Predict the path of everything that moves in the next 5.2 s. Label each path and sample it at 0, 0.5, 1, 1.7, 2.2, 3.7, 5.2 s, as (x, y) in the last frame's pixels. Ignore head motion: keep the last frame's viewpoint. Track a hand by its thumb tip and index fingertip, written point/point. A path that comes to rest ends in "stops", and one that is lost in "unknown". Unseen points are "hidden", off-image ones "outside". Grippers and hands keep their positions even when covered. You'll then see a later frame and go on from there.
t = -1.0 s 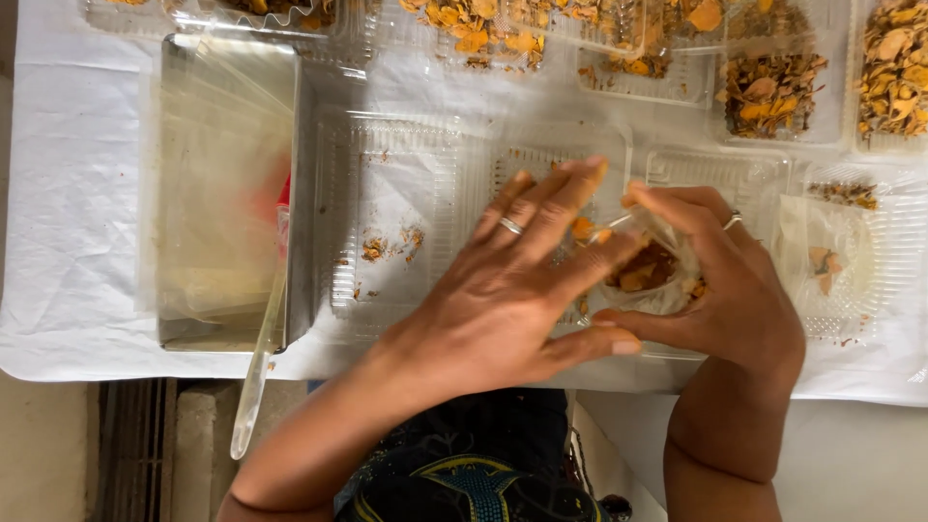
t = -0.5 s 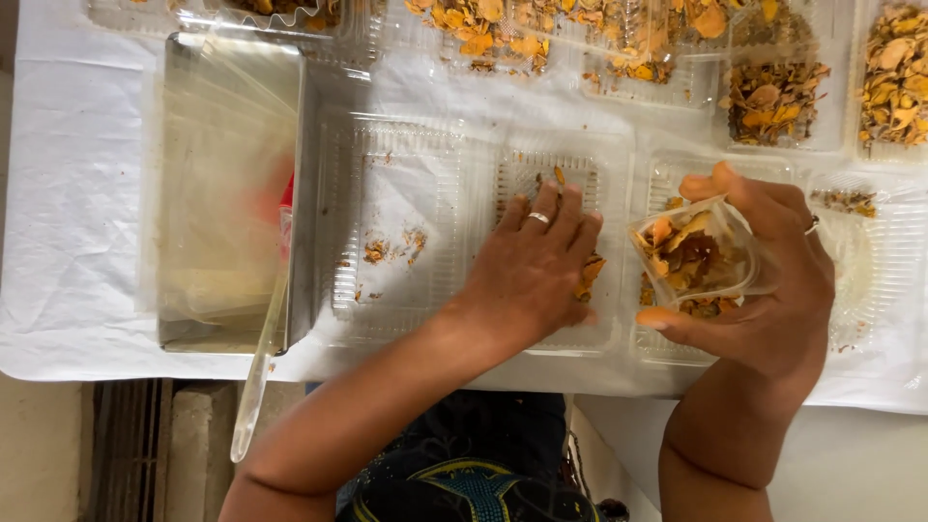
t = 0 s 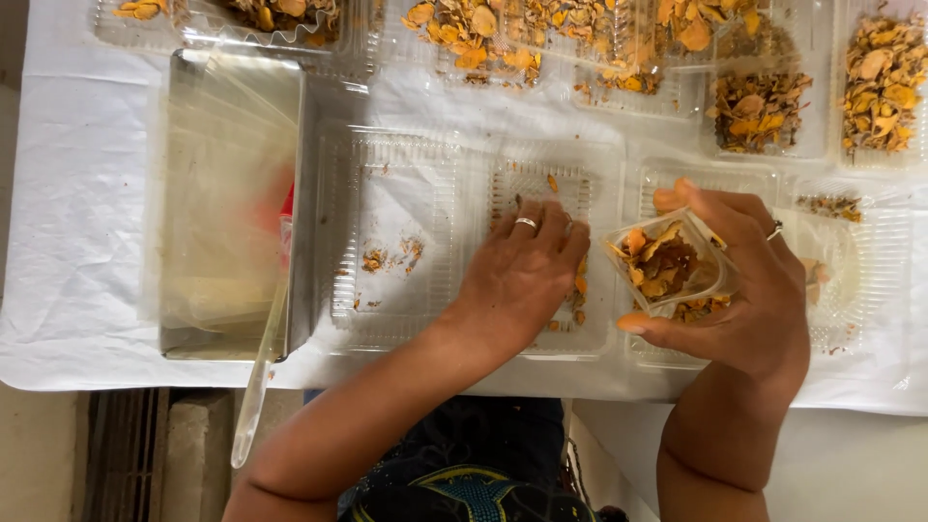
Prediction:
small clear plastic bag of dried orange slices: (667, 262) (662, 267) (653, 275) (654, 275) (642, 279) (695, 278) (662, 275)
handful of dried orange slices: hidden (575, 270) (571, 261) (578, 236) (574, 246) hidden hidden
handful of dried orange slices: hidden hidden hidden hidden hidden (576, 256) (638, 266)
left hand: (550, 246)/(573, 220) (520, 254)/(554, 236) (538, 256)/(553, 235) (533, 253)/(550, 262) (539, 274)/(561, 298) (548, 274)/(563, 254) (574, 298)/(642, 282)
right hand: (619, 324)/(693, 190) (618, 328)/(687, 193) (614, 335)/(669, 204) (618, 337)/(676, 206) (609, 342)/(660, 208) (647, 360)/(739, 200) (616, 332)/(660, 207)

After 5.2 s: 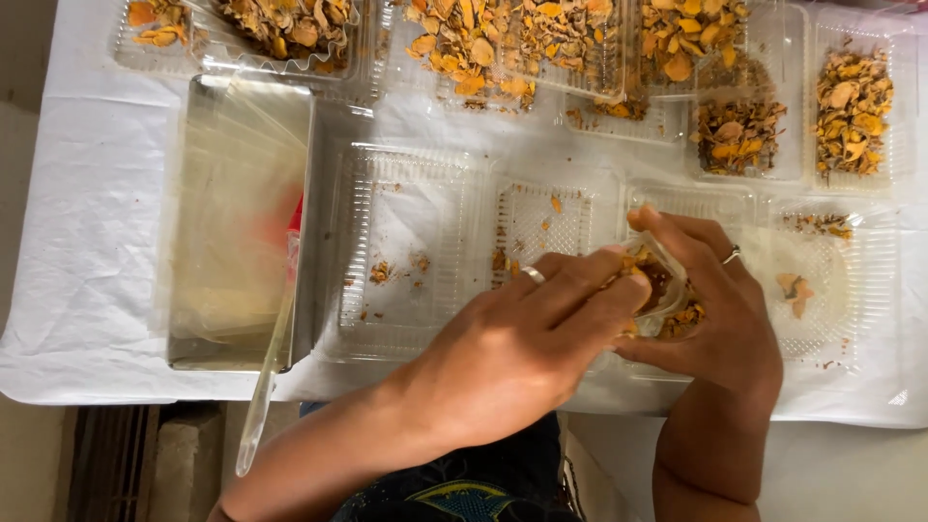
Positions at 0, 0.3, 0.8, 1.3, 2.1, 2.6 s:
small clear plastic bag of dried orange slices: (652, 283) (649, 291) (657, 296) (653, 309) (644, 303) (692, 274)
left hand: (571, 301)/(634, 284) (582, 301)/(646, 275) (600, 317)/(670, 266) (618, 298)/(628, 217) (639, 285)/(648, 174) (584, 329)/(594, 264)
right hand: (611, 338)/(649, 219) (605, 332)/(639, 219) (610, 345)/(653, 219) (611, 369)/(666, 243) (604, 363)/(646, 238) (639, 333)/(728, 189)

